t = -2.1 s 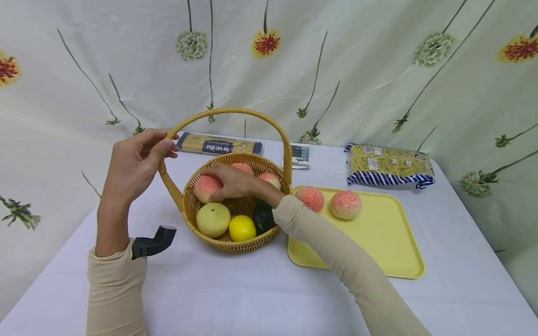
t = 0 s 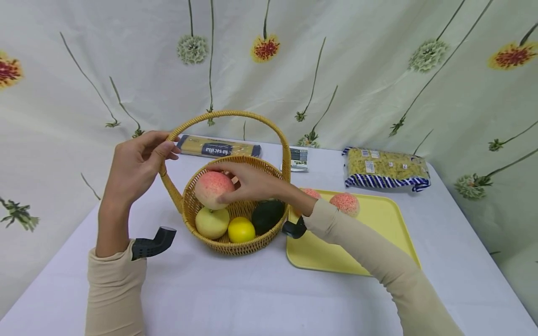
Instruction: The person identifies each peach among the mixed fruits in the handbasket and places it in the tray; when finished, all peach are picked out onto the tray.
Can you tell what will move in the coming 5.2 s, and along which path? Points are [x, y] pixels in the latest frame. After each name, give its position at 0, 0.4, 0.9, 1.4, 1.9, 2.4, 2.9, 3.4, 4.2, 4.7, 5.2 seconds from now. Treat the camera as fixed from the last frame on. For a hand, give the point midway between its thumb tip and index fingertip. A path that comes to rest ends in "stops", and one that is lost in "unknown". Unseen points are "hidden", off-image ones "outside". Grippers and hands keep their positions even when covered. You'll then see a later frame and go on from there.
pink and cream peach: [214, 189] [223, 194] [233, 199] [234, 201] [234, 200] [240, 199] [259, 197] [273, 197] [301, 198] [317, 199] [334, 200]
right hand: [202, 185] [211, 191] [220, 196] [221, 196] [222, 195] [228, 194] [247, 192] [262, 192] [290, 192] [307, 194] [324, 194]

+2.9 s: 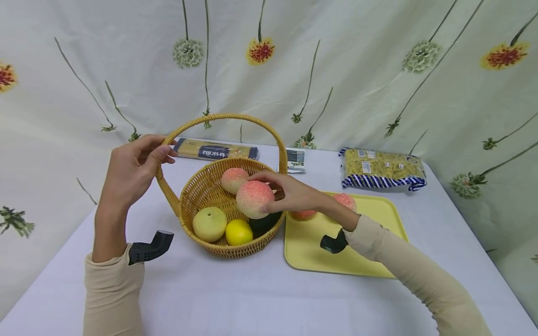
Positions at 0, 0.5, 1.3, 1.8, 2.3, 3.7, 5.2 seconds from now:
pink and cream peach: [256, 199] [270, 199] [299, 200] [315, 200] [331, 201] [370, 201] [376, 208]
right hand: [244, 194] [259, 193] [286, 193] [304, 195] [321, 195] [360, 196] [364, 203]

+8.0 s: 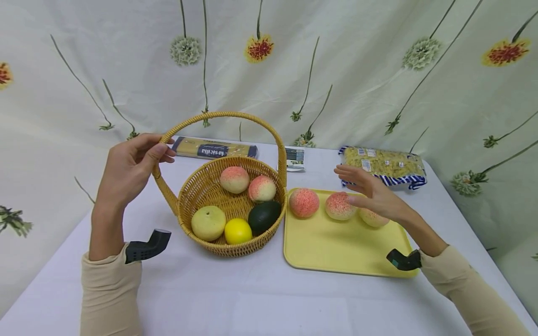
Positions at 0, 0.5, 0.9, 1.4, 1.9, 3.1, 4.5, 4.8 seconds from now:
right hand: [330, 182] [302, 184] [284, 184] [268, 178] [256, 170] [224, 160] [213, 153] [215, 158]

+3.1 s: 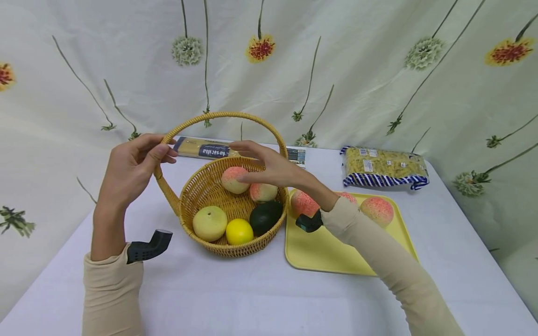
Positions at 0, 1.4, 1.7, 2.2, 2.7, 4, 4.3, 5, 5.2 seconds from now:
right hand: [225, 161] [215, 154] [216, 158] [217, 163] [219, 169] [222, 184] [221, 183] [218, 180] [216, 178]

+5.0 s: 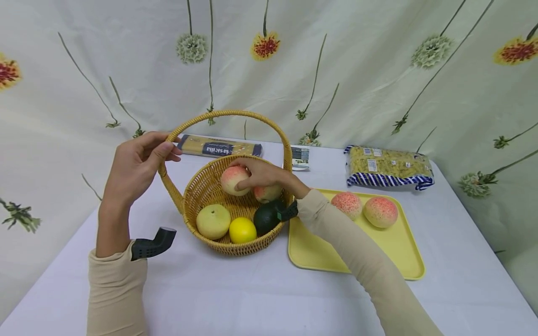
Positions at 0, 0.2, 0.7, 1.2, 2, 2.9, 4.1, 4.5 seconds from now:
pink and cream peach: [235, 180] [234, 179] [235, 179] [238, 182] [248, 186] [270, 194] [287, 211] [298, 215]
right hand: [222, 178] [220, 177] [221, 175] [225, 177] [236, 180] [258, 189] [275, 206] [287, 212]

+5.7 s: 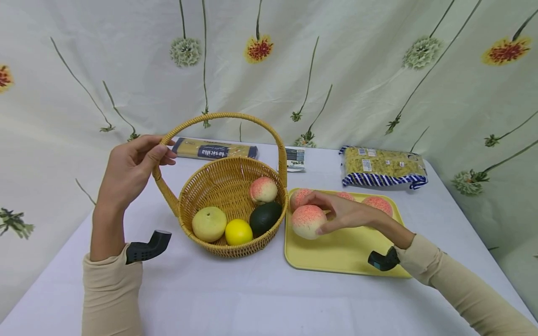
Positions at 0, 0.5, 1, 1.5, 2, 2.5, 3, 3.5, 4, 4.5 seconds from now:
pink and cream peach: [308, 222] [311, 227] [312, 232] [310, 235] stops
right hand: [298, 219] [300, 223] [300, 229] [299, 232] [298, 234] [297, 234] [297, 226] [291, 208] [280, 195] [262, 190]

